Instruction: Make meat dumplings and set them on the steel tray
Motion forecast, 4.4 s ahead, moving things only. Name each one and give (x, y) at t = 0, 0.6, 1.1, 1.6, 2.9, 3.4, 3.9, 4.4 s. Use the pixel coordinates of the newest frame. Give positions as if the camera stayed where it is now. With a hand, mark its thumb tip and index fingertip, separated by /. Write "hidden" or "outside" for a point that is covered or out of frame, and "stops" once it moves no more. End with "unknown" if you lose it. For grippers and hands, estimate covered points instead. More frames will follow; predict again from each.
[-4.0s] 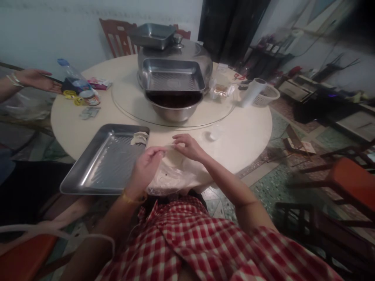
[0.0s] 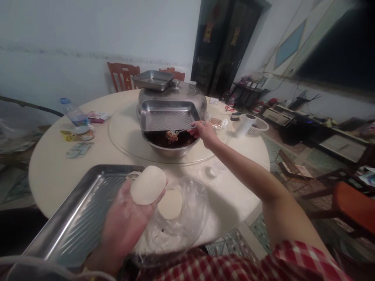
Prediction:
round dumpling wrapper: (148, 185) (154, 182) (153, 204) (152, 206) (150, 208) (150, 207) stops
metal spoon: (183, 131) (180, 147) (174, 177) (177, 184) (176, 174) (168, 190) (169, 188) (173, 177)
left hand: (132, 181)/(143, 169) (137, 175)/(155, 165) (125, 193)/(151, 181) (130, 195)/(154, 184) (146, 196)/(156, 190) (143, 196)/(153, 189) (154, 199)/(157, 192) (146, 195)/(157, 184)
right hand: (195, 124)/(192, 125) (194, 137)/(192, 140) (191, 168)/(190, 172) (205, 181)/(199, 180) (192, 162)/(192, 166) (182, 180)/(182, 182) (183, 177)/(183, 179) (190, 166)/(190, 168)

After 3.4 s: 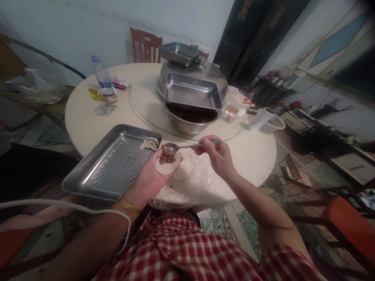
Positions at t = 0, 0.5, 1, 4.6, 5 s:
round dumpling wrapper: (168, 161) (168, 161) (168, 159) hidden (185, 169)
left hand: (163, 151)/(172, 147) (171, 156)/(174, 151) (165, 151)/(175, 145) unknown
right hand: (203, 138)/(200, 144) (204, 137)/(200, 143) (209, 132)/(206, 138) (228, 148)/(228, 142) (242, 146)/(234, 142)

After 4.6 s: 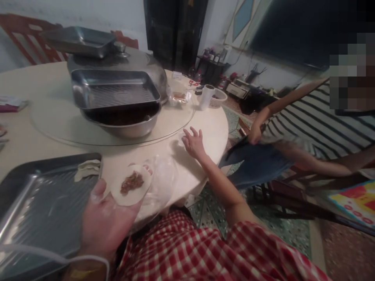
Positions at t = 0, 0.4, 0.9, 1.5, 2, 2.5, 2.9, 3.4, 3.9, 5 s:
round dumpling wrapper: hidden (133, 184) (130, 185) (124, 181) (133, 190) (139, 205) (143, 193) (148, 193) (145, 201) (156, 195)
right hand: (182, 138)/(181, 131) (189, 132)/(184, 129) (156, 179)/(139, 169) (150, 215)/(130, 212) (135, 224)/(113, 214) (127, 204)/(108, 204) (149, 159)/(140, 156) (183, 133)/(182, 130) (150, 199)/(128, 187) (177, 180)/(149, 165)

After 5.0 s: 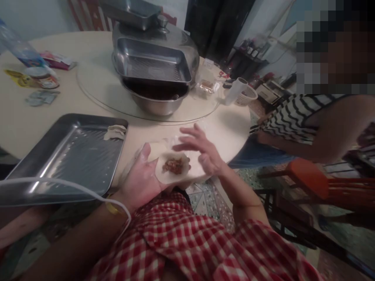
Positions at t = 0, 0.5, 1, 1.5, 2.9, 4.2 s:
round dumpling wrapper: (172, 168) (166, 170) (164, 167) (159, 162) (160, 163) (159, 159)
left hand: (151, 144)/(180, 147) (144, 146)/(173, 145) (142, 145)/(170, 144) (135, 141)/(167, 143) (168, 158)/(176, 154) (153, 155)/(154, 142)
right hand: (200, 156)/(175, 137) (184, 161)/(165, 144) (182, 140)/(166, 135) (184, 149)/(173, 134) (169, 168)/(165, 167) (166, 159)/(160, 160)

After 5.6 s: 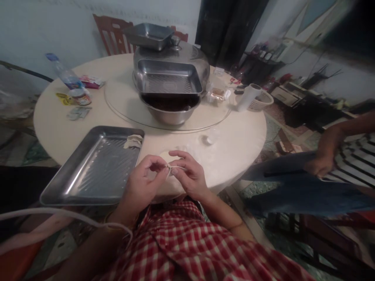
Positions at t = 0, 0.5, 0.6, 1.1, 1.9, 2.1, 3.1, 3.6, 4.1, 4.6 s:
round dumpling wrapper: (168, 168) (169, 170) (170, 169) (170, 169) (165, 172) (164, 172) (157, 171) (155, 172) (159, 174) (158, 174)
left hand: (165, 168)/(165, 167) (166, 168)/(168, 170) (166, 169)/(168, 171) (162, 170)/(163, 171) (161, 170)/(160, 170) (158, 170)/(161, 172) (157, 173)/(161, 164) (157, 170)/(155, 166) (160, 174)/(159, 174) (160, 176)/(160, 173)
right hand: (171, 172)/(168, 168) (170, 172)/(170, 172) (171, 171)/(170, 170) (176, 167)/(171, 167) (167, 177)/(162, 172) (164, 177)/(163, 172) (162, 176)/(154, 158) (165, 181)/(160, 164) (172, 171)/(170, 171) (172, 175)/(165, 174)

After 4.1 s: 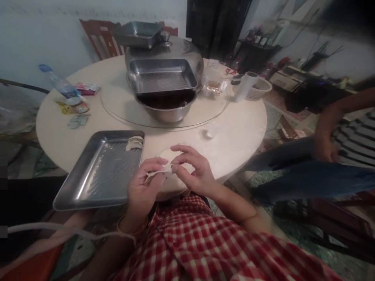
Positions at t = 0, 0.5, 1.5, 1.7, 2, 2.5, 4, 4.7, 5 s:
left hand: (162, 172)/(161, 172) (163, 173)/(162, 170) (165, 170)/(164, 168) (168, 172)/(169, 170) (172, 176)/(173, 175) (169, 171)/(170, 170) (166, 168)/(166, 166) (169, 169)/(170, 167) (172, 170)/(174, 167)
right hand: (173, 167)/(171, 167) (174, 171)/(167, 171) (180, 170)/(178, 167) (179, 169)/(178, 169) (180, 170)/(180, 173) (181, 169)/(180, 169) (176, 173)/(175, 169) (179, 169)/(176, 167) (179, 162)/(180, 164)

